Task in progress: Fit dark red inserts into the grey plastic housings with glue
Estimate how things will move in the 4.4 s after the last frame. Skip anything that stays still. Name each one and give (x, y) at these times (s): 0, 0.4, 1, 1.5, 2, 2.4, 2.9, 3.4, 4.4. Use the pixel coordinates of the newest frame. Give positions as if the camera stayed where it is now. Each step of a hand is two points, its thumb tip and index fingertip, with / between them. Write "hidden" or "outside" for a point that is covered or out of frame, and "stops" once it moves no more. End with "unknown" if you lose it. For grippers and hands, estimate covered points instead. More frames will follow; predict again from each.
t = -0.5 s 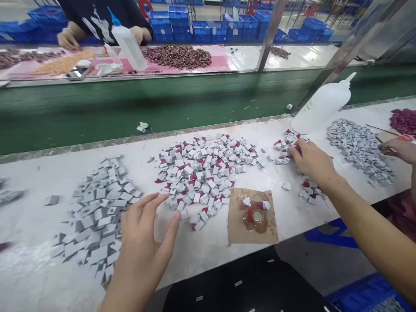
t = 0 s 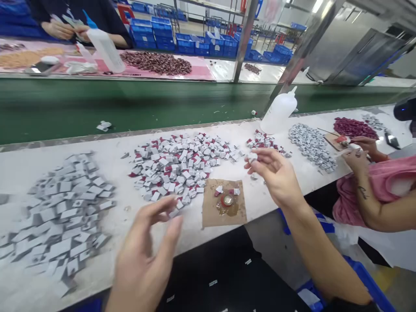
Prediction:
grey piece with dark red insert: (252, 157) (220, 247) (220, 250) (235, 226) (238, 204) (235, 200) (240, 193) (233, 182) (179, 114)
grey plastic housing: hidden hidden (78, 277) (131, 253) (173, 238) (193, 222) (223, 191) (227, 180) (177, 115)
grey piece with dark red insert: (254, 113) (254, 113) (254, 113) (254, 113) (254, 113) (254, 113) (254, 113) (254, 113) (196, 116)
right hand: (248, 160)/(248, 152) (224, 245)/(215, 239) (225, 248)/(219, 238) (238, 225)/(238, 218) (238, 203)/(237, 198) (239, 202)/(234, 198) (241, 194)/(238, 187) (234, 186)/(231, 178) (199, 121)/(192, 117)

